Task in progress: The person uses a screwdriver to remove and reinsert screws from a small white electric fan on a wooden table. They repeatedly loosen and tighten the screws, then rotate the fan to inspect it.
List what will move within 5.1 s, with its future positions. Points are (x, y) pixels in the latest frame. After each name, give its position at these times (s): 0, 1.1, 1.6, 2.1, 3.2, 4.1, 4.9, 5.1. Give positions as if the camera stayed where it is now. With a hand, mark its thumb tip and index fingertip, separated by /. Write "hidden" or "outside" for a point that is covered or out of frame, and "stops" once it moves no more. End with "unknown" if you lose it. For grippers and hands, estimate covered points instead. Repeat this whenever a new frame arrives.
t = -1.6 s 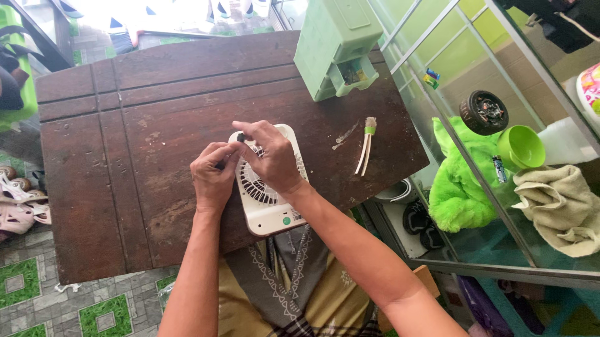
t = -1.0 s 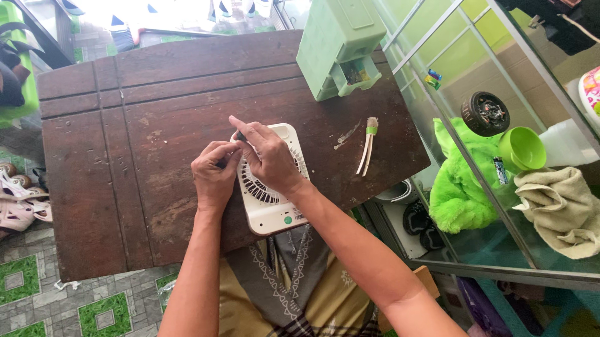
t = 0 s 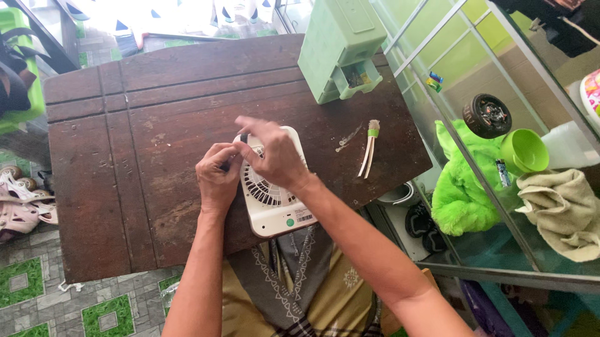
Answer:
small black-handled screwdriver: (244, 139) (240, 147) (237, 150) (236, 149) (237, 153) (239, 151) (237, 151) (242, 145)
right hand: (231, 139)/(235, 118) (244, 147)/(245, 142) (238, 149)/(234, 142) (229, 148)/(251, 152) (242, 150)/(240, 143) (241, 145)/(246, 142) (242, 148)/(239, 142) (228, 143)/(258, 137)

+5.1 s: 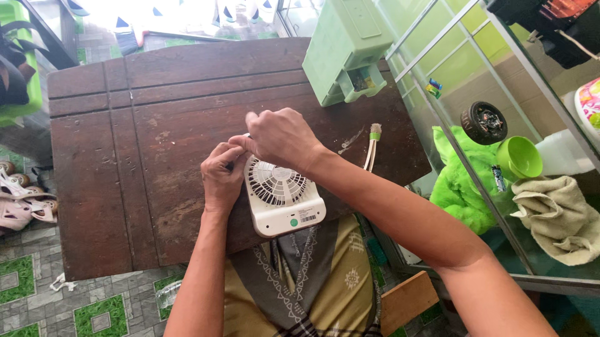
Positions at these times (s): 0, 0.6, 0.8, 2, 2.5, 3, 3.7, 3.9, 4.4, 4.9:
right hand: (235, 141)/(264, 136) (248, 143)/(244, 136) (252, 154)/(244, 132) (239, 140)/(252, 133) (248, 146)/(240, 142) (238, 141)/(251, 133) (244, 157)/(243, 126) (235, 141)/(262, 137) (248, 146)/(244, 138) (238, 140)/(251, 136)

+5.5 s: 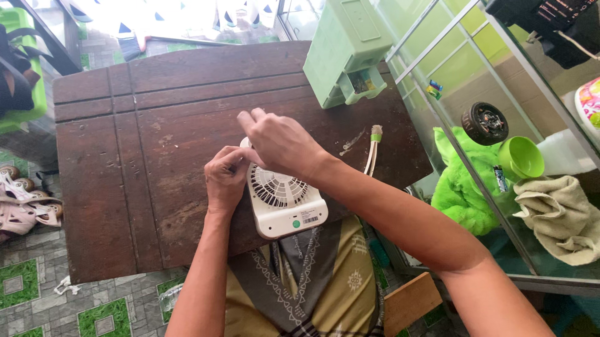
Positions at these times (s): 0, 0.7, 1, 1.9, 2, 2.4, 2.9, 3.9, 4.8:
small black-handled screwdriver: (251, 145) (247, 150) (251, 147) (251, 147) (251, 146) (246, 143) (259, 136) (310, 128) (296, 131)
left hand: (249, 155)/(254, 151) (250, 154)/(252, 147) (251, 156)/(252, 154) (249, 154)/(249, 147) (250, 156)/(251, 148) (231, 149)/(236, 138) (246, 153)/(249, 143) (248, 146)/(247, 136) (300, 144)/(297, 131)
right hand: (243, 152)/(254, 126) (254, 149)/(246, 141) (238, 154)/(248, 124) (245, 148)/(258, 136) (247, 143)/(255, 138) (258, 147)/(249, 140) (267, 135)/(264, 128) (305, 131)/(311, 127) (296, 133)/(306, 133)

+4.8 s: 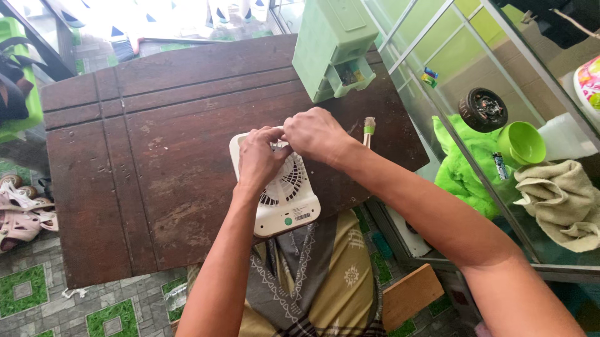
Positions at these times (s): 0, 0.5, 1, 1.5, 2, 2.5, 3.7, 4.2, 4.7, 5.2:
right hand: (286, 137)/(297, 135) (284, 137)/(295, 132) (280, 140)/(300, 140) (294, 132)/(293, 127) (283, 129)/(298, 127) (297, 135)/(290, 128) (280, 136)/(303, 122) (294, 139)/(295, 126) (283, 130)/(305, 134) (288, 148)/(299, 123)

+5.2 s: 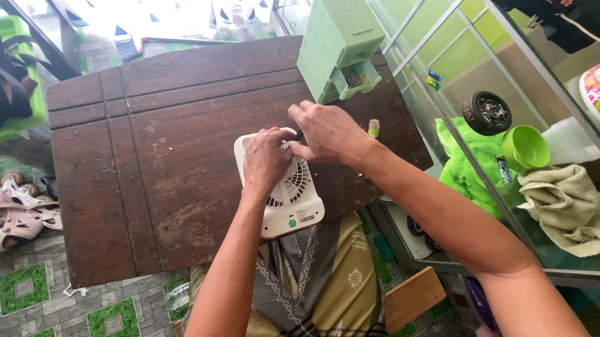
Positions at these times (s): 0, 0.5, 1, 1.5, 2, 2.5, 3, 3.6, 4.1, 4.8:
small black-handled screwdriver: (299, 135) (296, 137) (295, 137) (297, 133) (297, 135) (296, 136) (298, 126) (300, 136) (300, 132) (307, 123)
right hand: (293, 146)/(304, 122) (300, 135)/(297, 122) (287, 125)/(301, 122) (303, 133)/(297, 130) (295, 131)/(303, 121) (290, 128)/(306, 123) (290, 134)/(296, 122) (304, 136)/(303, 138) (299, 124)/(304, 118) (307, 125)/(305, 112)

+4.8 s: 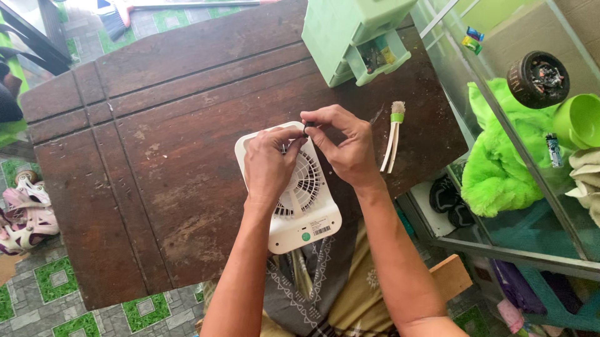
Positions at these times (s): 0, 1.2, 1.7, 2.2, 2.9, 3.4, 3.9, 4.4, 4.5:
small black-handled screwdriver: (308, 126) (305, 131) (300, 135) (300, 131) (303, 129) (298, 135) (301, 130) stops
right hand: (308, 129)/(304, 114) (299, 135)/(303, 122) (308, 131)/(295, 127) (298, 131)/(297, 120) (296, 129)/(304, 119) (307, 132)/(289, 122) (299, 132)/(298, 122) (299, 136)/(292, 121) (295, 132)/(299, 122)

